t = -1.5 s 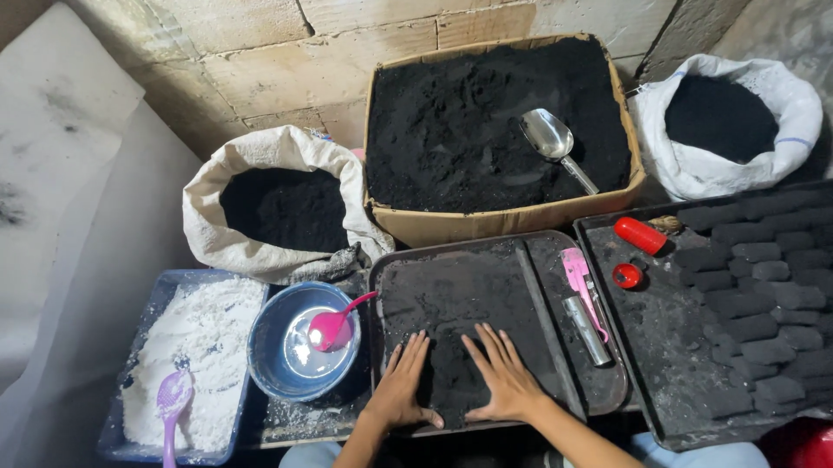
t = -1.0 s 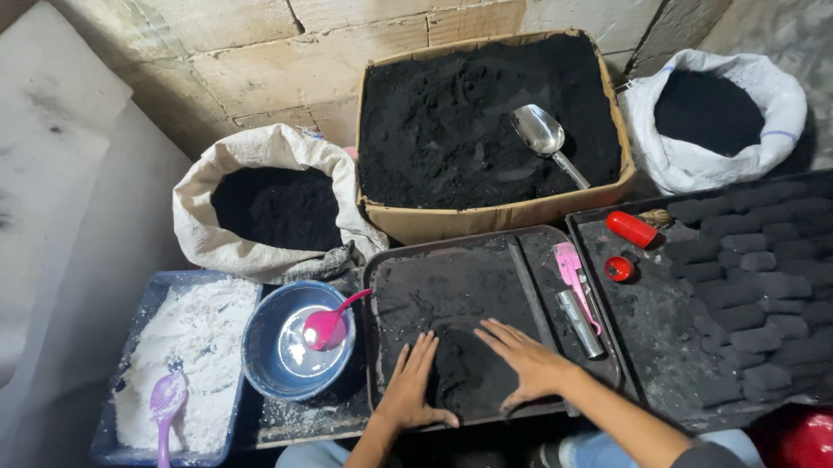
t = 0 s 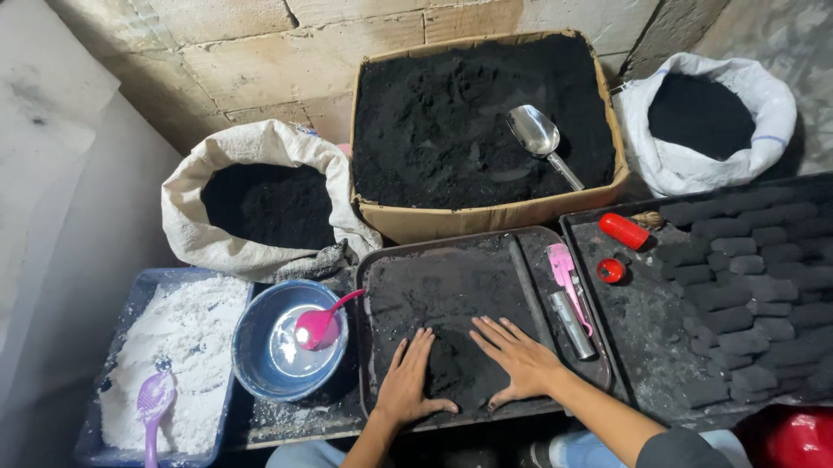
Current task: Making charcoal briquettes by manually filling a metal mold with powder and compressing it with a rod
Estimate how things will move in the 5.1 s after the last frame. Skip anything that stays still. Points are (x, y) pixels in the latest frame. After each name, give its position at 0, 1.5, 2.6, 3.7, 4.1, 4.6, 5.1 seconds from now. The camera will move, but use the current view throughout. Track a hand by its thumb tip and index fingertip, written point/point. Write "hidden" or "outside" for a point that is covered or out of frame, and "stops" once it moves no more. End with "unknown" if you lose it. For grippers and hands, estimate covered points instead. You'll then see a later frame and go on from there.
small heap of damp charcoal mixture: (457, 365) (455, 366) (447, 370) (439, 364) (421, 360) (427, 349) (428, 349)
left hand: (459, 412)/(431, 335) (459, 410)/(430, 335) (453, 399)/(432, 337) (444, 384)/(429, 335) (416, 368)/(402, 334) (418, 367)/(405, 337) (419, 365)/(410, 338)
right hand: (493, 408)/(471, 332) (486, 403)/(484, 337) (455, 415)/(450, 340) (447, 373)/(434, 327) (412, 373)/(405, 333) (429, 364)/(446, 363) (428, 360)/(433, 320)

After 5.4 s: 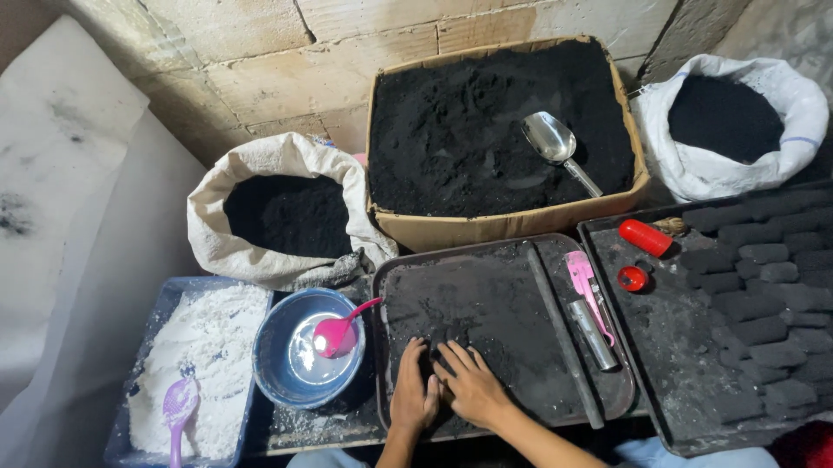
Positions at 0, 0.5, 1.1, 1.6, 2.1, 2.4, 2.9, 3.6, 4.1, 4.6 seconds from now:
small heap of damp charcoal mixture: (439, 356) (463, 362) (444, 363) (454, 356) (452, 354) (445, 349) (455, 347) stops
left hand: (433, 374)/(425, 346) (433, 371)/(424, 346) (438, 374)/(431, 345) (457, 363)/(446, 332) (421, 337)/(423, 312) (418, 352)/(418, 327) (413, 354)/(418, 335) stops
right hand: (438, 386)/(433, 362) (464, 400)/(497, 332) (452, 380)/(441, 359) (458, 364)/(452, 334) (446, 405)/(449, 343) (439, 395)/(429, 346) (439, 422)/(438, 343) (439, 420)/(438, 351) (436, 422)/(438, 350) (451, 357)/(462, 321)

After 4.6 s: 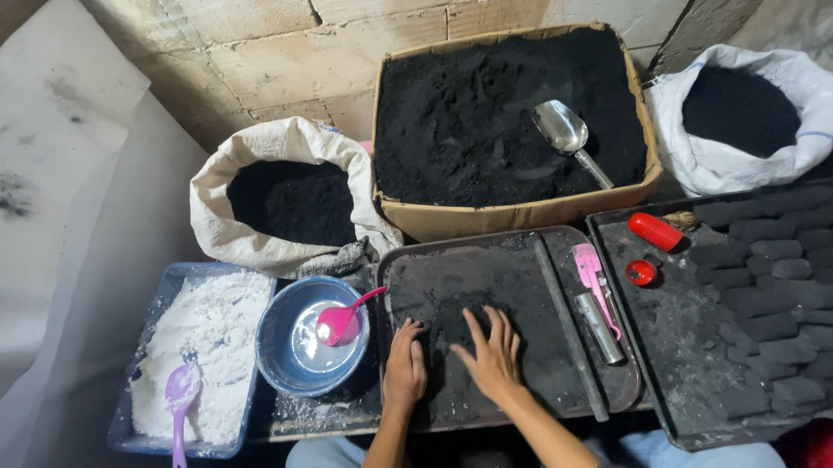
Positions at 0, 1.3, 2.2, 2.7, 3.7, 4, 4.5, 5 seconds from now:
small heap of damp charcoal mixture: (459, 334) (465, 332) (462, 331) (461, 323) (470, 317) (465, 323) (470, 314) (495, 329)
left hand: (414, 344)/(422, 330) (415, 342)/(422, 330) (413, 342)/(424, 331) (414, 342)/(425, 331) (418, 342)/(424, 327) (432, 339)/(423, 313) (455, 326)/(451, 304) (486, 320)/(485, 297)
right hand: (454, 347)/(466, 312) (454, 401)/(464, 332) (455, 343)/(480, 305) (440, 332)/(439, 312) (461, 336)/(451, 320) (468, 350)/(496, 300) (460, 324)/(467, 324) (475, 372)/(482, 326)

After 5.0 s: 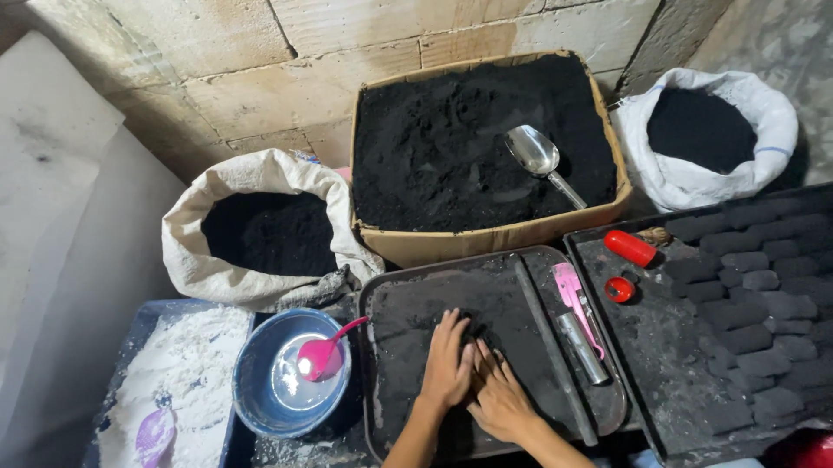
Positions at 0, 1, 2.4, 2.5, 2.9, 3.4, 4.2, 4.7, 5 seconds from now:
metal tube mold: (583, 348) (584, 353) (561, 370) (560, 370) (552, 371) (525, 377) (446, 363) (437, 365) (438, 374)
small heap of damp charcoal mixture: (479, 354) (472, 351) (510, 341) (508, 337) (498, 333) stops
left hand: (469, 345)/(468, 321) (435, 350)/(431, 327) (503, 334)/(480, 310) (491, 332)/(477, 308) (464, 319)/(444, 297) (443, 338)/(448, 315) (419, 357)/(414, 346) (448, 377)/(443, 357) (453, 370)/(447, 363)
right hand: (462, 398)/(466, 350) (575, 355)/(590, 325) (544, 381)/(562, 362) (544, 382)/(559, 366) (533, 387)/(545, 376) (508, 390)/(521, 374) (453, 384)/(467, 353) (458, 373)/(487, 332) (465, 354)/(480, 307)

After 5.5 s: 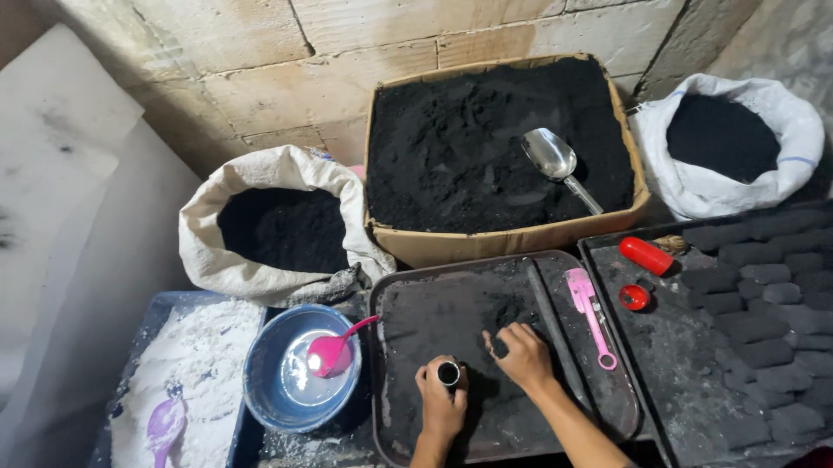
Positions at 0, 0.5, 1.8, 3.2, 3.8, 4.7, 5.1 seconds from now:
small heap of damp charcoal mixture: (508, 328) (494, 332) (502, 333) (495, 330) (489, 330) (494, 330) (498, 337)
right hand: (487, 333)/(505, 347) (497, 312)/(487, 331) (431, 366)/(421, 358) (498, 320)/(487, 346) (444, 342)/(434, 362) (465, 378)/(453, 346) (491, 384)/(484, 381)

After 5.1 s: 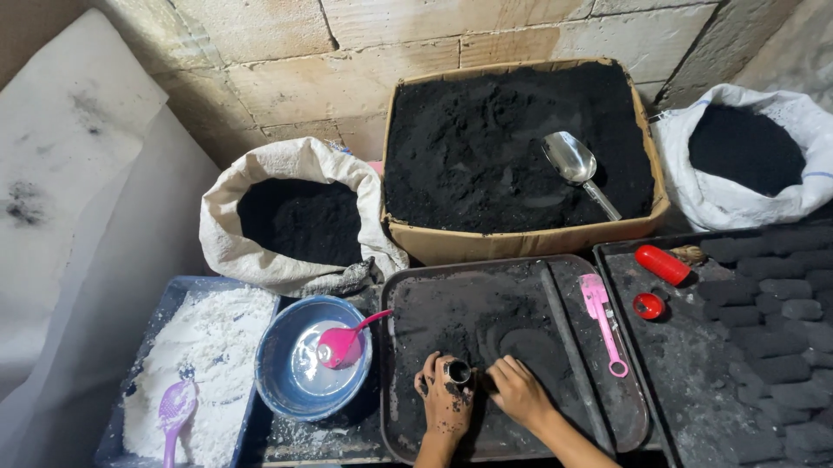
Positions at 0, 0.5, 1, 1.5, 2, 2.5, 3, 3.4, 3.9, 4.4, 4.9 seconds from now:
small heap of damp charcoal mixture: (510, 338) (502, 333) (498, 334) (498, 339) stops
right hand: (500, 384)/(494, 381) (514, 319)/(502, 347) (519, 310)/(485, 336) (497, 348)/(500, 326) (500, 357)/(497, 334) (491, 363)/(485, 354) (498, 363)/(487, 354) (498, 363)/(486, 352) (498, 381)/(472, 362) (491, 378)/(478, 361) (489, 363)/(478, 354)

